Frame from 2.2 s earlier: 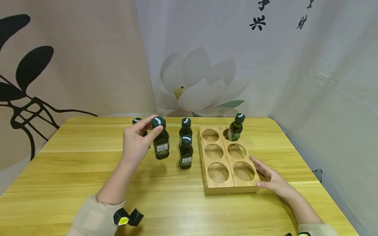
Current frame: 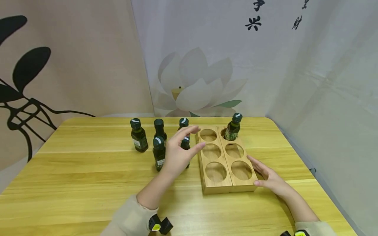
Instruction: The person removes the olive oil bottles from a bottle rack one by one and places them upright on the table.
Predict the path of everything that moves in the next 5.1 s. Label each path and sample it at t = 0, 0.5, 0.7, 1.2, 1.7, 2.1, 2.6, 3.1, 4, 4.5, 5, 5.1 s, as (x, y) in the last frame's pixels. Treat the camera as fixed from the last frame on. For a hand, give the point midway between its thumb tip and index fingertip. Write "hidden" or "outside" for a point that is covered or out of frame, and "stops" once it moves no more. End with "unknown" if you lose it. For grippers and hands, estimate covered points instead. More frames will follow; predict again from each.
dark green olive oil bottle: (233, 128) (233, 128) (233, 128) (233, 128) (234, 128) (234, 128) (234, 126) (232, 118) (204, 105) (171, 108) (141, 111) (136, 113)
left hand: (200, 135) (225, 129) (229, 123) (231, 117) (234, 117) (234, 116) (233, 113) (233, 102) (203, 82) (167, 86) (134, 88) (127, 90)

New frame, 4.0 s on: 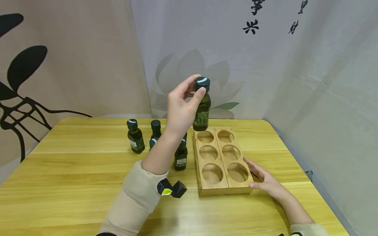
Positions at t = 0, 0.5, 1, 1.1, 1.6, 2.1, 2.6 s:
dark green olive oil bottle: (201, 106) (168, 108) (137, 111) (132, 112) (125, 129) (126, 142) (127, 152)
left hand: (201, 83) (164, 86) (131, 88) (124, 89) (116, 108) (116, 124) (119, 135)

